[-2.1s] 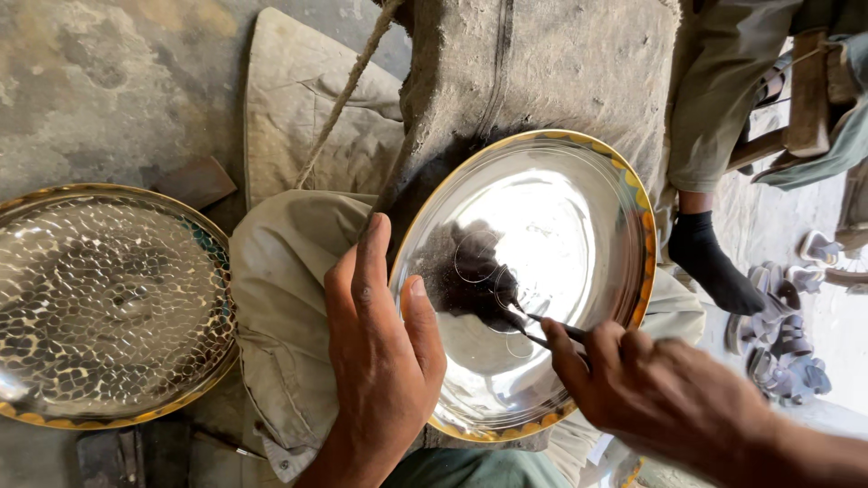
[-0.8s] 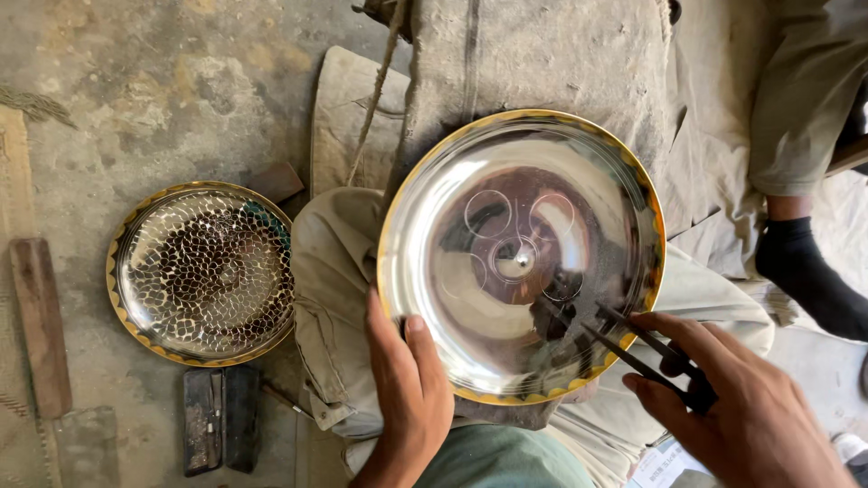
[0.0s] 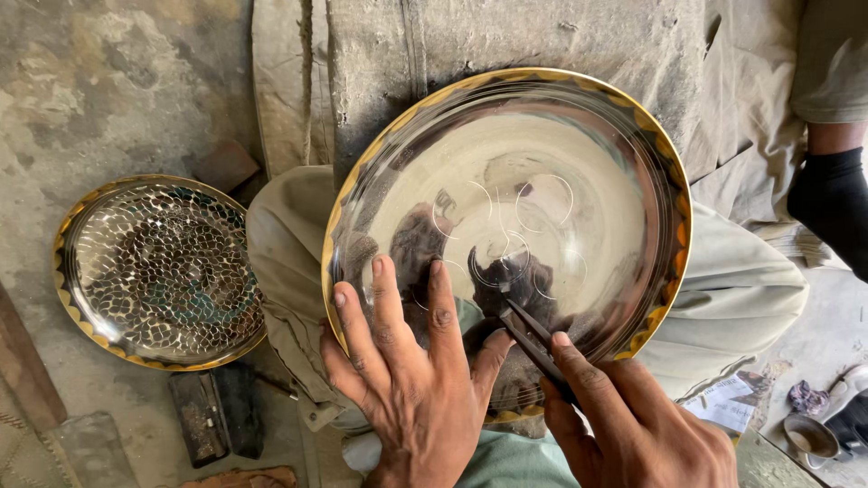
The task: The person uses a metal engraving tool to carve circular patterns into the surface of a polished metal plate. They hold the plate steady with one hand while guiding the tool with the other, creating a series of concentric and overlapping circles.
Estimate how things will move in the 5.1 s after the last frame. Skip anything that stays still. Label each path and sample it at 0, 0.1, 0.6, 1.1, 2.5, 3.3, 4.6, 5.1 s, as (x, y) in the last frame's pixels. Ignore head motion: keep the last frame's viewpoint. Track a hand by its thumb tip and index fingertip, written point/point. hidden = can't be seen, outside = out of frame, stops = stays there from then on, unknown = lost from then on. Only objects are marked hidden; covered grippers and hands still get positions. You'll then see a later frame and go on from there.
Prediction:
polished gold-rimmed plate with scribed circles: (509, 244) (509, 242) (512, 241) (514, 242) (566, 242) (544, 251) (536, 242) (541, 217)
two-pronged metal engraving compass: (542, 350) (544, 351) (547, 349) (544, 337) (602, 335) (571, 343) (611, 332) (568, 289)
left hand: (510, 333)/(435, 273) (511, 330)/(436, 271) (509, 327)/(440, 268) (435, 307)/(367, 269) (563, 346)/(505, 271) (531, 329)/(483, 272) (411, 258)/(390, 197) (401, 231)/(411, 230)
right hand: (557, 386)/(564, 337) (559, 384)/(564, 337) (564, 388)/(568, 338) (573, 377)/(564, 310) (641, 404)/(624, 335) (633, 413)/(608, 354) (627, 342)/(649, 337) (598, 337)/(612, 291)

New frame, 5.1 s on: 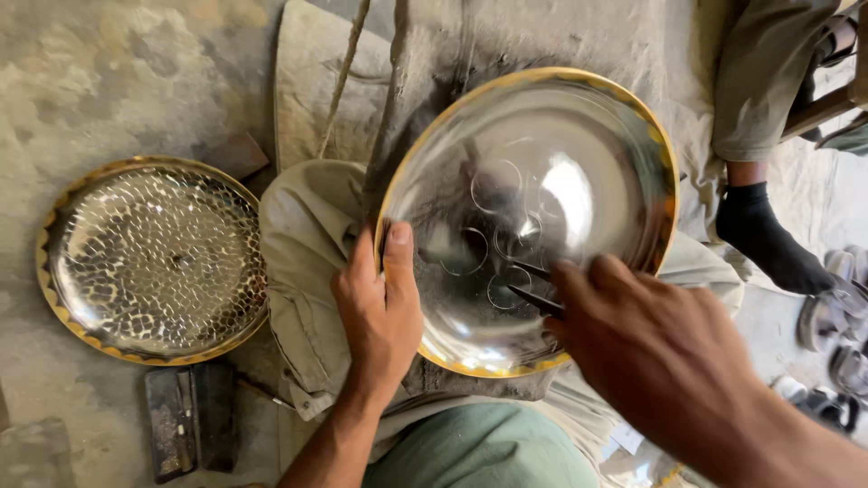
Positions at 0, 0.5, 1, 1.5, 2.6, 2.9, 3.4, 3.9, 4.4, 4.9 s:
polished gold-rimmed plate with scribed circles: (526, 222) (516, 178) (475, 174) (520, 201) (550, 205) (552, 201) (553, 199) (568, 197) (577, 188) (582, 191)
two-pronged metal engraving compass: (545, 291) (571, 322) (547, 270) (538, 364) (530, 339) (533, 338) (537, 325) (535, 341) (551, 321) (576, 317)
left hand: (405, 230)/(409, 233) (393, 243)/(380, 233) (373, 246)/(363, 240) (398, 285)/(387, 267) (417, 297)/(410, 279) (422, 299)/(413, 278) (431, 294)/(426, 279) (452, 290)/(452, 292) (457, 287)/(454, 276) (468, 286)/(465, 271)
right hand: (573, 332)/(582, 293) (545, 338)/(584, 306) (538, 280)/(574, 272) (526, 389)/(549, 326) (542, 380)/(539, 329) (545, 372)/(542, 324) (538, 356)/(559, 339) (550, 380)/(537, 333) (603, 355)/(618, 353) (609, 347)/(564, 310)

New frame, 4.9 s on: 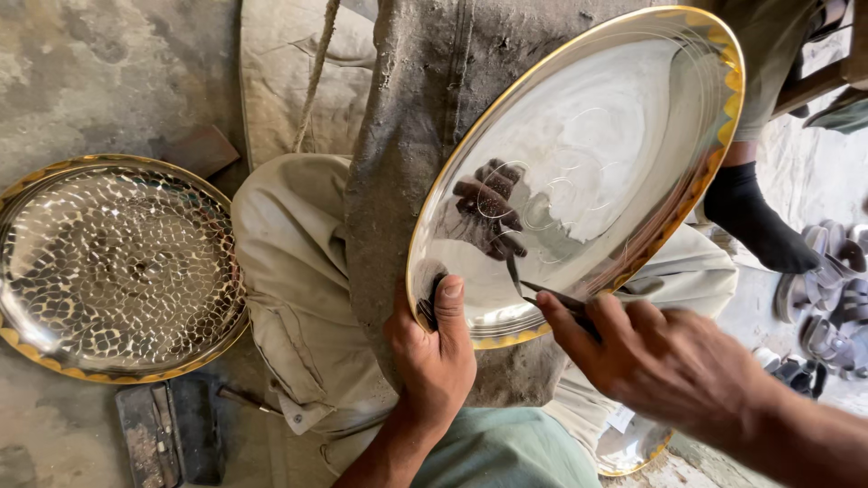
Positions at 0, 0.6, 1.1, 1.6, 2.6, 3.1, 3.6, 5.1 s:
polished gold-rimmed plate with scribed circles: (575, 176) (550, 170) (530, 168) (450, 149) (491, 170) (508, 168) (511, 163) (494, 163)
two-pronged metal engraving compass: (567, 306) (599, 291) (647, 186) (539, 306) (487, 333) (490, 325) (533, 340) (503, 316)
left hand: (456, 282)/(452, 264) (440, 269)/(437, 262) (367, 277)/(388, 290) (366, 271)/(363, 259) (378, 301)/(369, 267) (390, 294)/(387, 269) (397, 294)/(386, 263) (397, 291)/(397, 268)
right hand: (601, 335)/(555, 299) (602, 313)/(621, 311) (640, 170)/(671, 164) (534, 339)/(551, 277) (496, 373)/(495, 320) (506, 366)/(492, 302) (530, 361)/(539, 319) (504, 346)/(505, 305)

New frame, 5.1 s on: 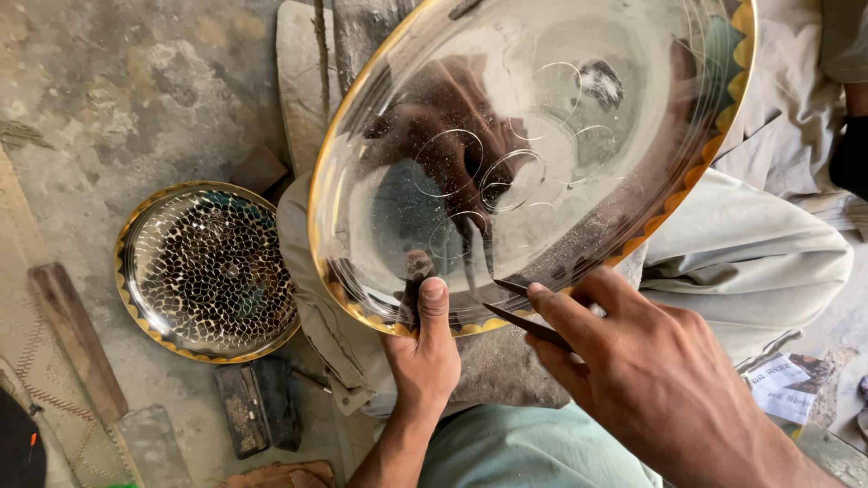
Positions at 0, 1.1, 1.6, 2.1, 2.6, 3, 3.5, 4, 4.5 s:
polished gold-rimmed plate with scribed circles: (532, 149) (590, 121) (581, 130) (570, 120) (545, 121) (564, 137) (554, 138) (567, 142) (558, 153)
two-pronged metal engraving compass: (540, 314) (570, 278) (558, 285) (551, 278) (726, 182) (758, 65) (550, 314) (558, 326) (532, 310)
left hand: (435, 289)/(438, 265) (478, 267)/(468, 260) (480, 271)/(474, 258) (476, 264)/(470, 249) (454, 256)/(461, 269) (446, 259)/(447, 246) (438, 264)/(434, 243) (442, 277)/(437, 250) (437, 284)/(434, 258)
right hand: (539, 347)/(543, 303) (630, 309)/(639, 293) (603, 312)/(565, 284) (573, 302)/(594, 307) (639, 202)/(707, 167) (776, 44)/(813, 29) (556, 350)/(552, 283) (554, 365)/(557, 299) (540, 354)/(544, 304)

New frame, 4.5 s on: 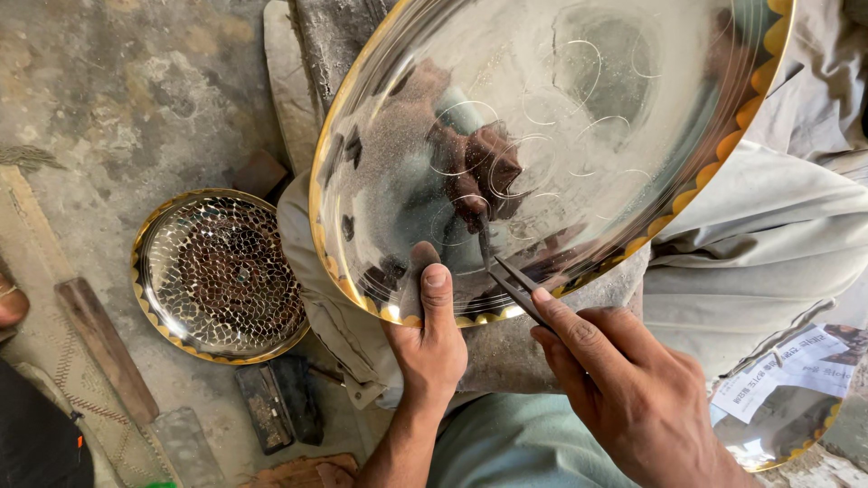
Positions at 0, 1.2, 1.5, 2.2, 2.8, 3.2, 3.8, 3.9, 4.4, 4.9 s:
polished gold-rimmed plate with scribed circles: (552, 133) (584, 122) (582, 128) (584, 135) (571, 136) (547, 139) (562, 127) (577, 121) (578, 115) (585, 114)
two-pronged metal engraving compass: (529, 298) (548, 307) (545, 309) (541, 312) (539, 313) (531, 289) (534, 310) (548, 309) (558, 278) (573, 267)
left hand: (436, 277)/(433, 251) (458, 273)/(460, 259) (456, 277)/(458, 263) (454, 287)/(445, 258) (451, 290)/(445, 260) (451, 286)/(452, 263) (469, 269)/(479, 269) (473, 262)/(482, 277) (477, 256)/(491, 279) (485, 254)/(499, 261)
right hand: (541, 342)/(539, 292) (562, 363)/(549, 296) (563, 369)/(549, 303) (557, 370)/(544, 308) (545, 356)/(540, 298) (544, 327)/(557, 276) (550, 348)/(526, 305) (573, 358)/(539, 317) (605, 325)/(609, 299) (624, 290)/(564, 254)

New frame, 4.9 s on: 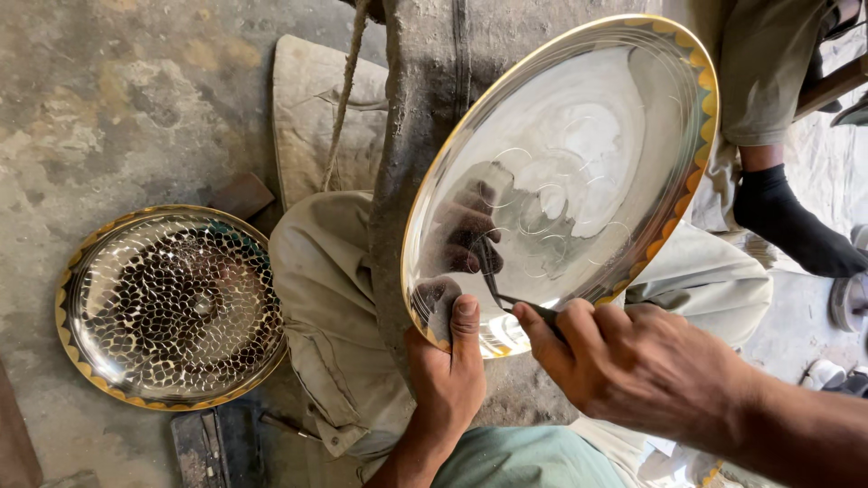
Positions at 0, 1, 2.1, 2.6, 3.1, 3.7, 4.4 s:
polished gold-rimmed plate with scribed circles: (559, 187) (502, 172) (524, 188) (550, 193) (545, 192) (532, 198) (535, 191)
two-pronged metal engraving compass: (538, 314) (629, 228) (537, 367) (526, 367) (526, 367) (505, 349) (507, 324)
left hand: (468, 298)/(475, 305) (428, 298)/(438, 296) (424, 309)/(417, 286) (431, 319)/(421, 294) (428, 320)/(416, 291) (422, 323)/(420, 299) (442, 310)/(454, 323)
right hand: (581, 336)/(532, 302) (589, 240)/(620, 236) (524, 386)/(535, 326) (530, 404)/(527, 344) (529, 404)/(525, 347) (531, 395)/(510, 333) (520, 364)/(537, 338)

